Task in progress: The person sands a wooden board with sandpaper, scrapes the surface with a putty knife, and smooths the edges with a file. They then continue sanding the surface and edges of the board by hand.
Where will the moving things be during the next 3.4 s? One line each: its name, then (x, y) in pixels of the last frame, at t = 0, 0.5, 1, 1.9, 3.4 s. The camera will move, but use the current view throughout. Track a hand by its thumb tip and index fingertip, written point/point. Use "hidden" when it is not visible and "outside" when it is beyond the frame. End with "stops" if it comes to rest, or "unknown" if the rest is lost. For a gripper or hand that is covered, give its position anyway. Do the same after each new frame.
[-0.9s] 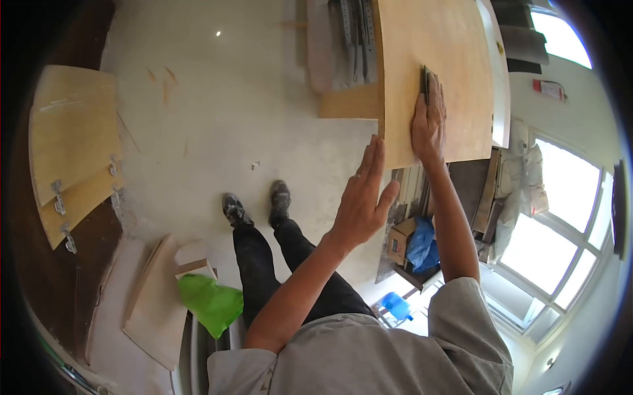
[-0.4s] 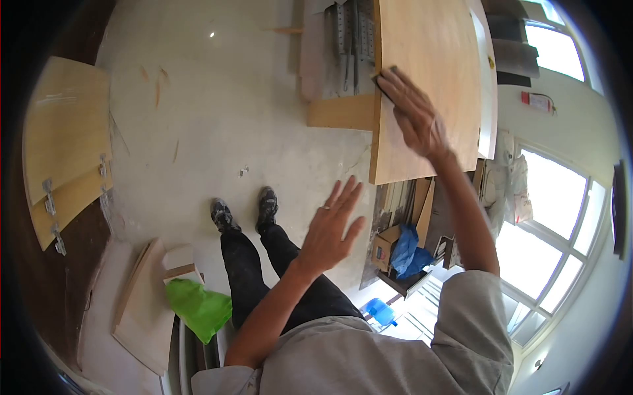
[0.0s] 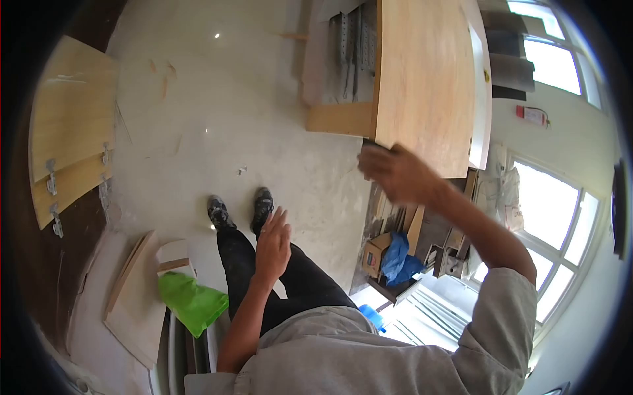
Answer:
dark sandpaper pad: (372, 150) (373, 116) (376, 65) (380, 13) outside
left hand: (288, 227)/(285, 212) (249, 231)/(247, 220) (298, 165)/(295, 153) (288, 71)/(285, 70) (122, 48)/(121, 62)
right hand: (383, 170)/(366, 160) (389, 136)/(367, 130) (384, 85)/(372, 75) (388, 27)/(385, 25) outside

